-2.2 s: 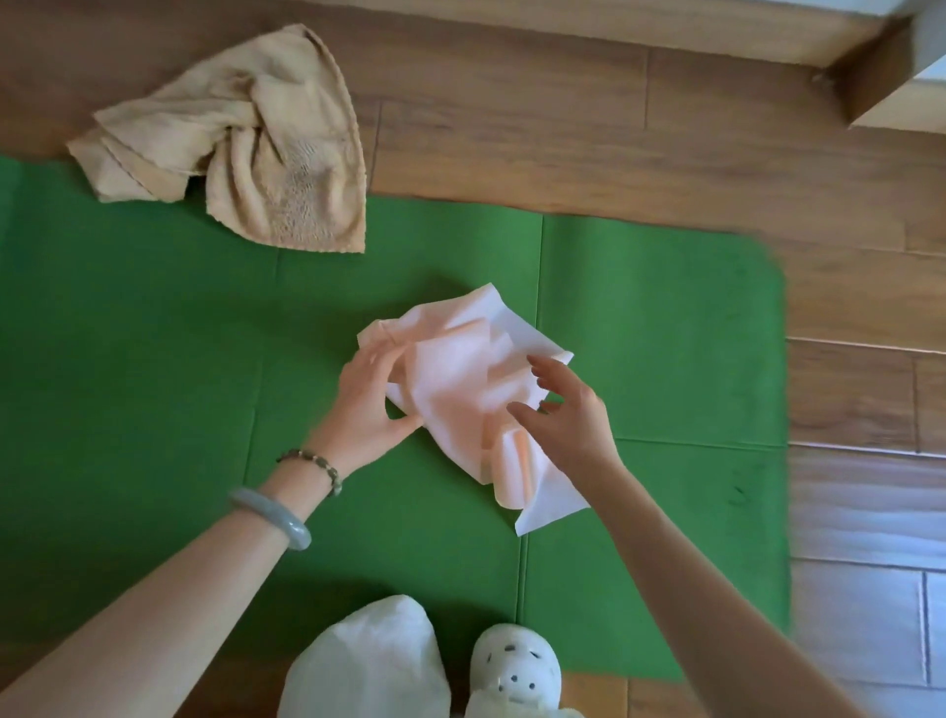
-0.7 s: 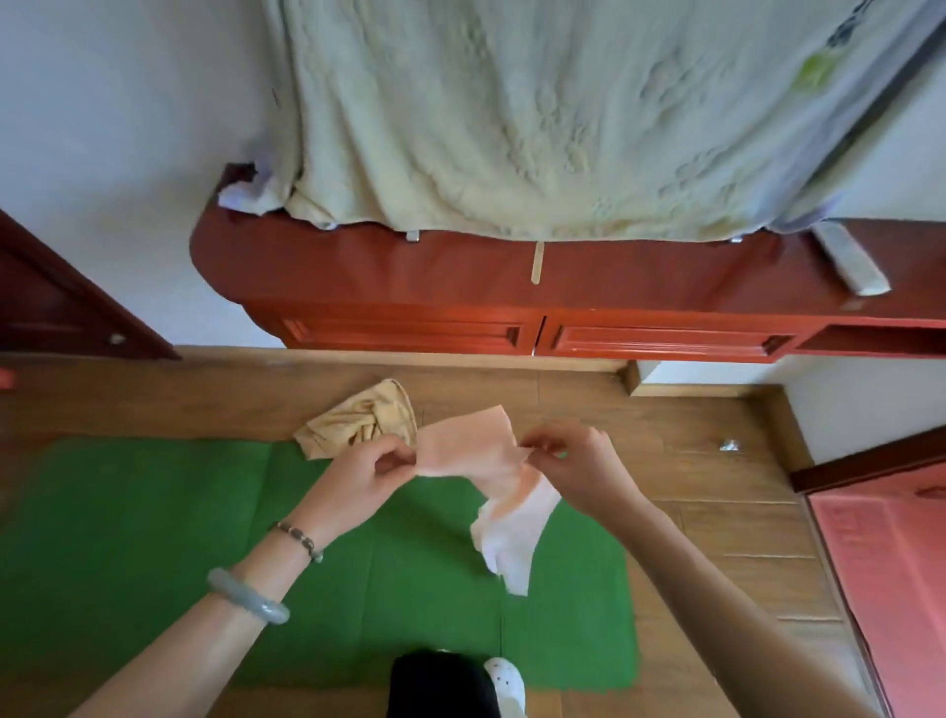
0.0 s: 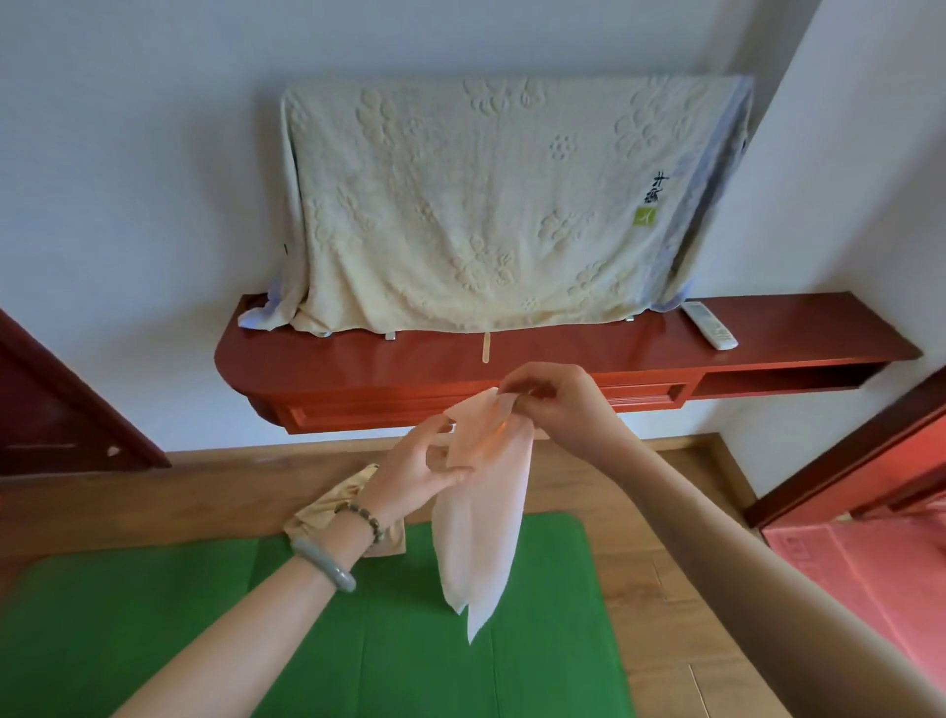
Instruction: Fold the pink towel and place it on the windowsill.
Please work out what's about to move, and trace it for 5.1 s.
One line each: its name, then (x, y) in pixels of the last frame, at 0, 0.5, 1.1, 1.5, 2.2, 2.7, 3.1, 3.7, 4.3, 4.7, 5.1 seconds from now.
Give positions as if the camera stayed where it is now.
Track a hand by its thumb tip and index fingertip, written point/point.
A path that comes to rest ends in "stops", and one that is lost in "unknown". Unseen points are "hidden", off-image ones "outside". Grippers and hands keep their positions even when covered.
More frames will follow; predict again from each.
pink towel: (485, 506) (495, 510) (490, 443) (547, 385) (566, 399) (524, 489) (465, 531) (534, 463) (505, 465) (501, 512) (548, 463)
left hand: (475, 470)/(457, 430) (500, 393)/(503, 390) (492, 553)/(471, 499) (512, 517)/(499, 521) (545, 548)/(533, 540) (490, 452)/(489, 448) (535, 407)/(544, 391) (514, 542)/(510, 456) (457, 400)/(463, 412) (508, 418)/(515, 411) (475, 523)/(463, 419)
right hand: (517, 401)/(496, 396) (522, 416)/(518, 395) (553, 326)/(534, 328) (670, 230)/(657, 201) (679, 209)/(666, 182) (665, 399)/(672, 341) (507, 440)/(508, 395) (541, 371)/(556, 371) (655, 495)/(613, 432) (514, 472)/(516, 430) (572, 429)/(583, 435)

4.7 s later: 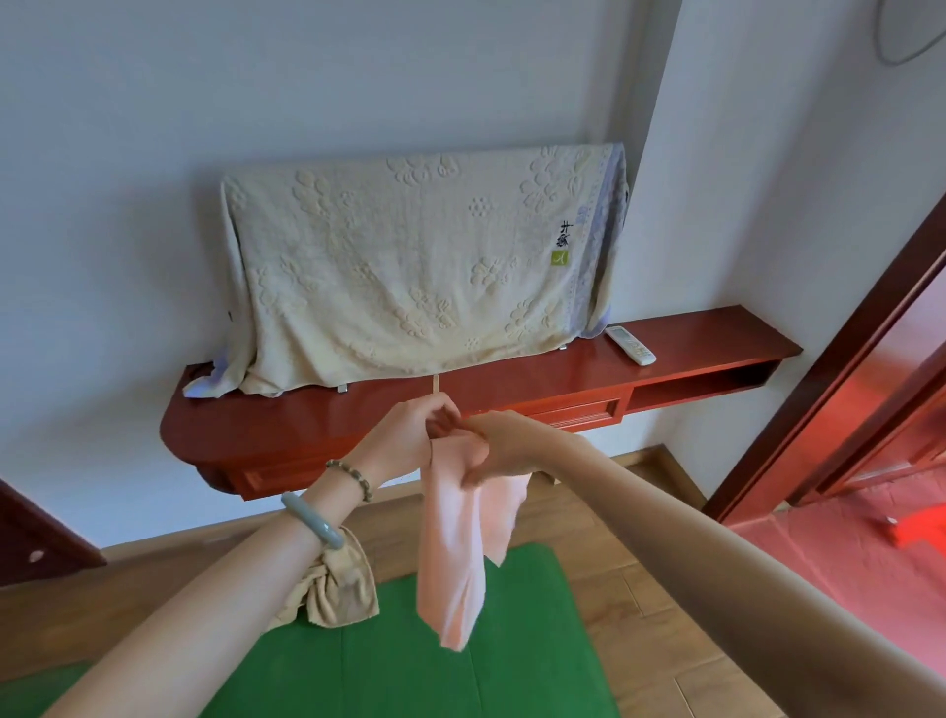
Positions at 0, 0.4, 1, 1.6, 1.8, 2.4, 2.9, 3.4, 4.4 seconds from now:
pink towel: (458, 526) (494, 475) (481, 460) (471, 458) (471, 489) (502, 489) (634, 516) (921, 531) outside
left hand: (455, 440)/(460, 433) (435, 540)/(417, 450) (470, 449)/(472, 455) (470, 446)/(474, 449) (461, 490)/(471, 458) (454, 461)/(444, 455) (592, 451)/(620, 484) (878, 462)/(873, 489) outside
right hand: (465, 487)/(463, 451) (511, 441)/(520, 445) (511, 401)/(525, 404) (522, 521)/(460, 475) (519, 458)/(503, 410) (504, 459)/(511, 458) (658, 499)/(664, 494) outside outside

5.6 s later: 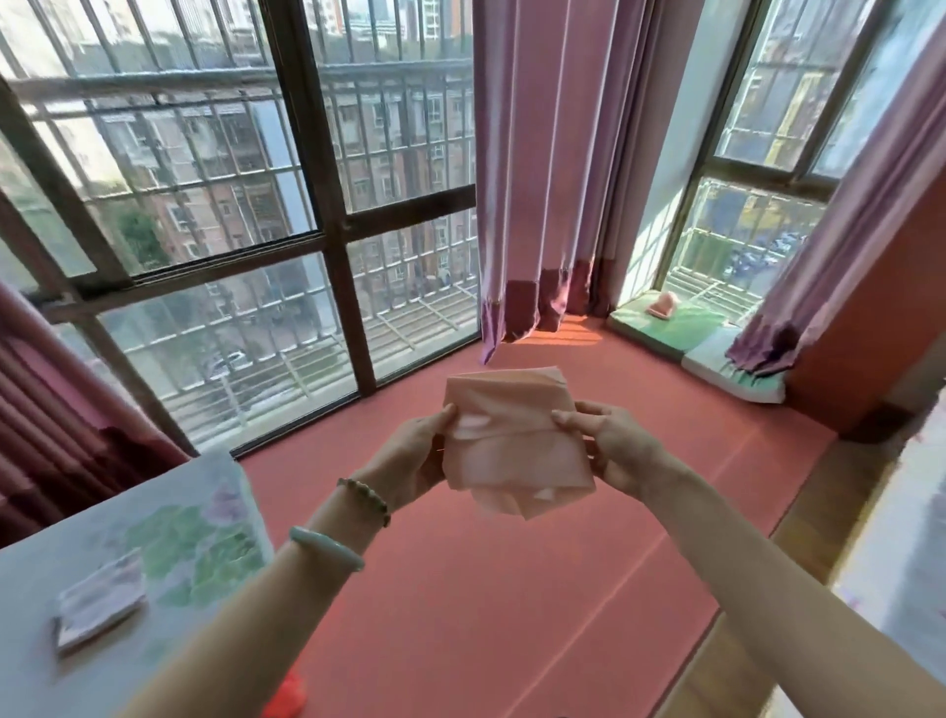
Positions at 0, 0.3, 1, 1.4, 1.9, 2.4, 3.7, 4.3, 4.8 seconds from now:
pink towel: (514, 438) (520, 356) (543, 242) (586, 210) (615, 194) (635, 167) (694, 165) (677, 210) (650, 280)
left hand: (458, 408)/(475, 424) (482, 338)/(493, 351) (526, 239)/(529, 246) (570, 210)/(575, 220) (601, 192)/(605, 204) (626, 170)/(629, 175) (683, 167)/(687, 171) (669, 206)/(672, 208) (642, 273)/(644, 274)
right hand: (549, 416)/(541, 406) (549, 347)/(545, 342) (570, 249)/(567, 245) (608, 215)/(605, 212) (634, 198)/(631, 198) (651, 173)/(650, 173) (706, 169)/(706, 165) (689, 212)/(691, 214) (662, 280)/(663, 278)

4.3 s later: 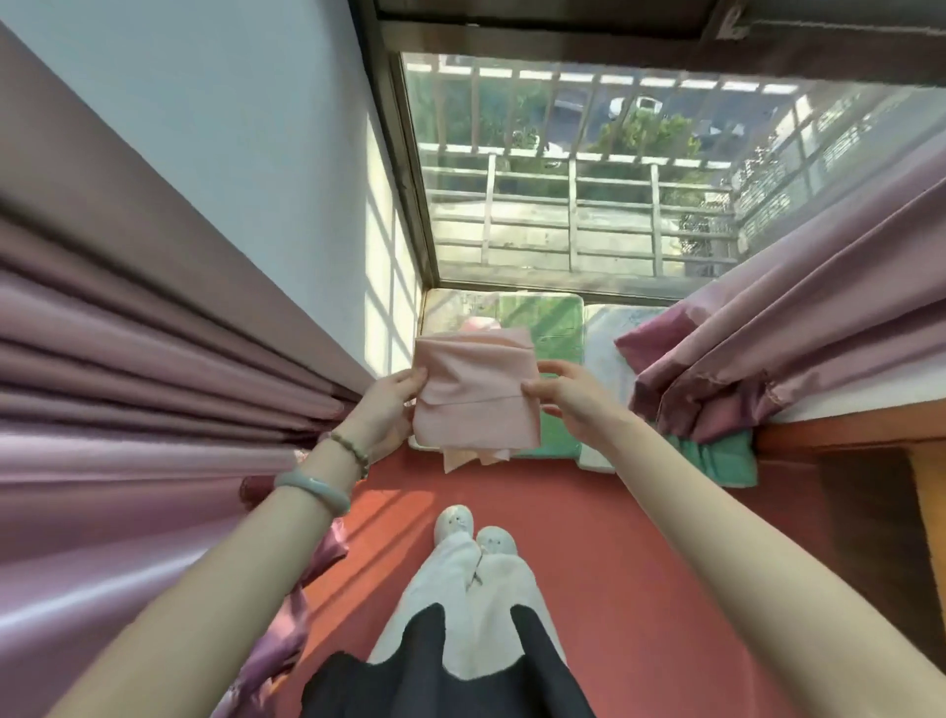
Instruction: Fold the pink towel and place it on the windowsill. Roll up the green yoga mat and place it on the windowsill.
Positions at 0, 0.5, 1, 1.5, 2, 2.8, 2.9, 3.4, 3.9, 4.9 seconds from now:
pink towel: (475, 394) (467, 432) (453, 413) (456, 413) (458, 411) (472, 417) (472, 417) (472, 417) hidden hidden
left hand: (428, 370)/(444, 375) (436, 419)/(442, 420) (431, 402)/(433, 403) (442, 400)/(430, 383) (447, 415)/(443, 389) (676, 243)/(684, 106) (774, 245)/(809, 50) unknown
right hand: (519, 388)/(518, 368) (494, 426)/(492, 417) (473, 412)/(474, 405) (474, 409)/(480, 393) (480, 415)/(474, 393) (794, 258)/(905, 122) (928, 280)/outside unknown

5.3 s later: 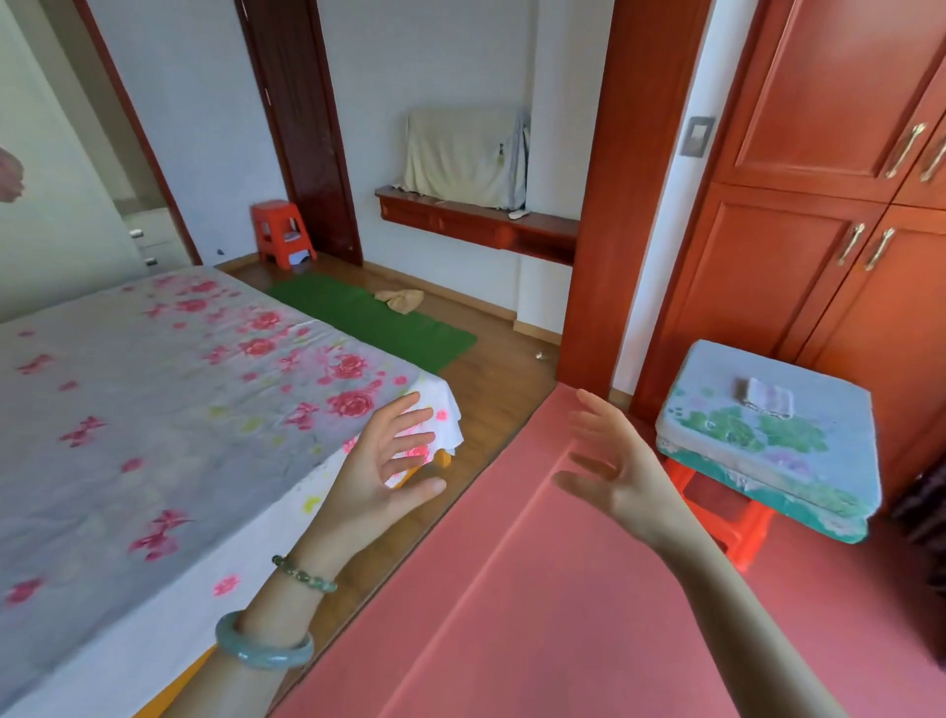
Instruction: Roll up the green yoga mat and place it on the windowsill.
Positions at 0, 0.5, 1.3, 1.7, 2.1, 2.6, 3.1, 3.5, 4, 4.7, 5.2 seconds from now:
left hand: (447, 480)/(423, 399) (521, 322)/(499, 285) (502, 242)/(481, 222) (484, 208)/(466, 190) (473, 198)/(453, 185) (461, 194)/(443, 180) (432, 190)/(416, 178) (417, 188)/(402, 177) (417, 229)/(403, 222) (434, 331)/(424, 332) (444, 367)/(435, 366)
right hand: (551, 481)/(573, 392) (580, 325)/(588, 272) (540, 235)/(539, 210) (512, 204)/(511, 182) (495, 195)/(491, 174) (480, 176)/(473, 162) (451, 175)/(445, 161) (435, 176)/(428, 166) (435, 213)/(427, 205) (447, 310)/(441, 307) (457, 352)/(449, 350)

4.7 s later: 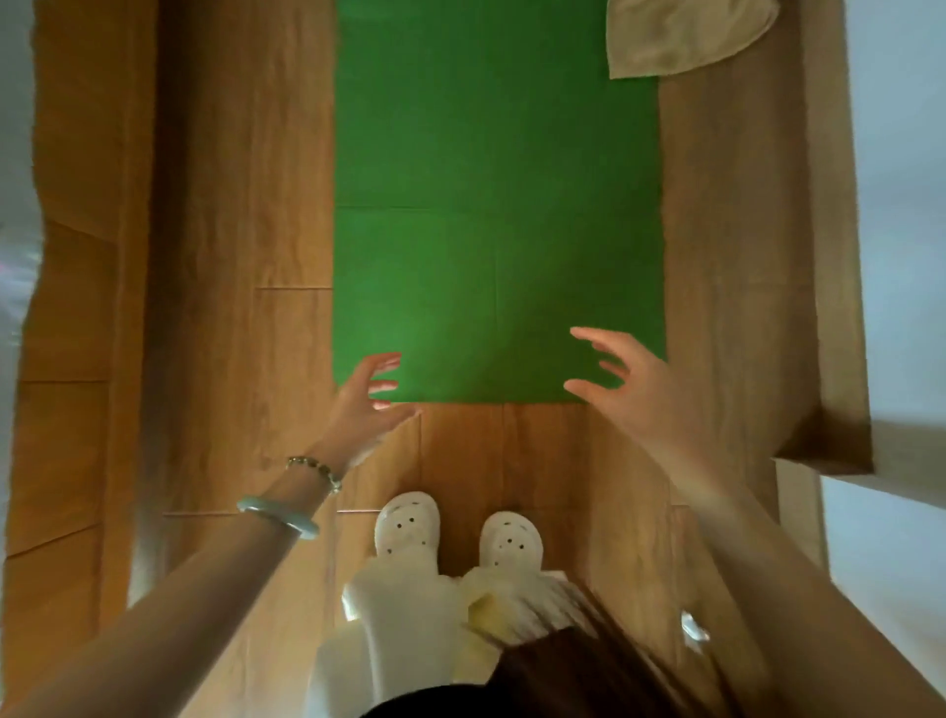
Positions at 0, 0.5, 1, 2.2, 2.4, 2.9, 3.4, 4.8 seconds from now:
green yoga mat with blue underside: (497, 163) (497, 163) (497, 163) (485, 275) (486, 275) (479, 276) (478, 265) (466, 263)
left hand: (417, 408)/(401, 358) (448, 416)/(443, 380) (447, 400)/(443, 389) (450, 363)/(445, 345) (451, 361)/(446, 344) (438, 347)/(431, 346) (437, 327)/(427, 327) (426, 346)/(424, 329)
right hand: (562, 384)/(568, 328) (532, 405)/(531, 368) (544, 411)/(538, 390) (545, 346)/(549, 341) (549, 377)/(554, 348) (537, 356)/(548, 347) (537, 331)/(541, 326) (527, 348)/(529, 337)

